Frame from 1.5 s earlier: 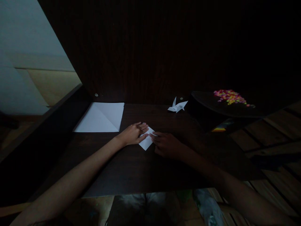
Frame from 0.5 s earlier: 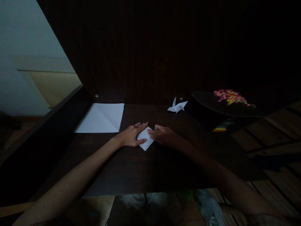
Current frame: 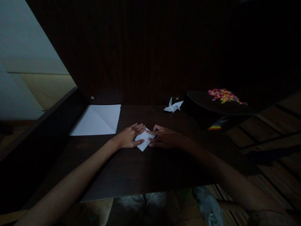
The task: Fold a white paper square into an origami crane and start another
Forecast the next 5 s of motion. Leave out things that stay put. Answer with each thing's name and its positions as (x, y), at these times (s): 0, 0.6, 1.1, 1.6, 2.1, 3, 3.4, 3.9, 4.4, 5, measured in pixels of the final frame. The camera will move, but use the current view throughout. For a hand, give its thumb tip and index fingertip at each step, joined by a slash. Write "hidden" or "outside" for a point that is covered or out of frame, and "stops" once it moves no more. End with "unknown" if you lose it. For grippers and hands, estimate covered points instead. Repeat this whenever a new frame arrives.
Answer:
left hand: (143, 142)/(148, 129) (140, 135)/(140, 115) (144, 139)/(137, 131) (144, 139)/(138, 131) (138, 137)/(141, 129) (143, 136)/(139, 132) (141, 134)/(139, 134) (140, 134)/(139, 132) (140, 134)/(138, 134) (138, 134)/(138, 131)
right hand: (151, 147)/(149, 143) (149, 143)/(147, 139) (147, 137)/(144, 137) (146, 135)/(139, 126) (148, 136)/(145, 124) (151, 134)/(150, 134) stops

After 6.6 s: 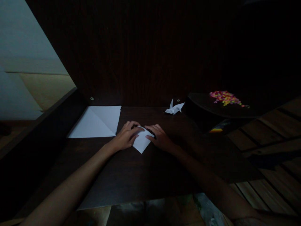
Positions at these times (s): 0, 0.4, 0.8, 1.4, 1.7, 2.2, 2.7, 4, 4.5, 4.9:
left hand: (138, 135)/(144, 130) (138, 135)/(139, 134) (136, 135)/(140, 133) (132, 133)/(140, 131) (134, 135)/(140, 131) (136, 136)/(141, 133) (135, 137)/(142, 133) (138, 141)/(140, 131) (141, 143)/(143, 138) (142, 142)/(145, 138)
right hand: (146, 136)/(144, 128) (146, 137)/(143, 130) (146, 137)/(140, 134) (149, 139)/(140, 137) (149, 139)/(140, 137) (149, 139)/(140, 137) (149, 139)/(140, 138) (147, 139)/(140, 137) (153, 136)/(146, 133) (152, 137)/(144, 135)

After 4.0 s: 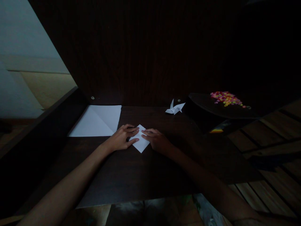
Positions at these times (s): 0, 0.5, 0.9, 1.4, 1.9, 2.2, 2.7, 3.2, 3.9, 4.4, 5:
folded white paper square: (141, 139) (145, 136) (146, 137) (146, 137) (146, 137) (146, 137) (146, 137) (146, 137) stops
left hand: (138, 140)/(141, 131) (141, 142)/(143, 137) (142, 141)/(145, 137) (139, 143)/(141, 142) (138, 143)/(145, 139) (139, 143)/(146, 139) (139, 143)/(146, 139) (139, 143)/(147, 139) (141, 141)/(150, 132) (142, 140)/(150, 129) (143, 139)/(149, 127)
right hand: (147, 139)/(140, 137) (153, 136)/(146, 133) (152, 137)/(144, 135) (151, 137)/(144, 135) (151, 137)/(145, 133) (152, 136)/(147, 130) (152, 137)/(146, 130) (152, 137)/(146, 130) (152, 135)/(148, 127) stops

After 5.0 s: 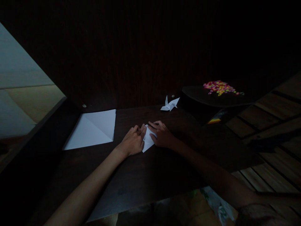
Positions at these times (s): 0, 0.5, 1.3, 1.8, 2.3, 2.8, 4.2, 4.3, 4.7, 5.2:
left hand: (142, 140)/(146, 127) (143, 140)/(147, 127) (143, 141)/(147, 128) (142, 141)/(148, 130) (141, 141)/(148, 130) (141, 142)/(148, 130) (143, 139)/(147, 135) (143, 138)/(147, 135) (143, 139)/(147, 135) (142, 133)/(143, 131)
right hand: (150, 135)/(147, 127) (150, 135)/(146, 127) (150, 135)/(145, 125) (151, 134)/(147, 127) (150, 135)/(146, 127) (150, 135)/(147, 129) (150, 141)/(142, 132) (150, 140)/(143, 132) (150, 141)/(144, 134) (150, 141)/(144, 135)

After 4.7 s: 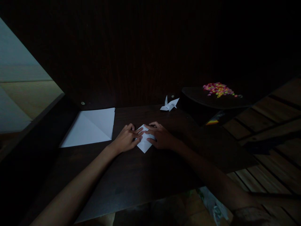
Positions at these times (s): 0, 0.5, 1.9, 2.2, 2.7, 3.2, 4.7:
left hand: (142, 139)/(146, 134) (141, 132)/(142, 130) (140, 134)/(140, 131) (140, 134)/(141, 133) (140, 138)/(140, 136) (137, 143)/(138, 139) (134, 149)/(137, 144)
right hand: (148, 140)/(143, 133) (148, 140)/(143, 134) (148, 140)/(142, 127) (147, 140)/(142, 126) (148, 140)/(142, 129) (148, 140)/(142, 126) (147, 140)/(141, 130)

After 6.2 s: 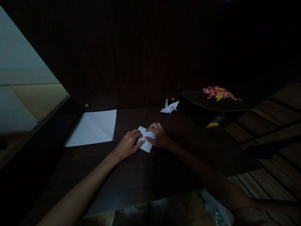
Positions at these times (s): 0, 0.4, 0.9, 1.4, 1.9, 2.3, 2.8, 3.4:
left hand: (144, 141)/(143, 139) (144, 141)/(141, 132) (144, 142)/(141, 133) (138, 136)/(140, 134) (141, 139)/(143, 136) stops
right hand: (146, 139)/(145, 133) (145, 140)/(145, 133) (145, 140)/(144, 133) (150, 136)/(143, 135) (144, 143)/(141, 135) (142, 142)/(141, 137) stops

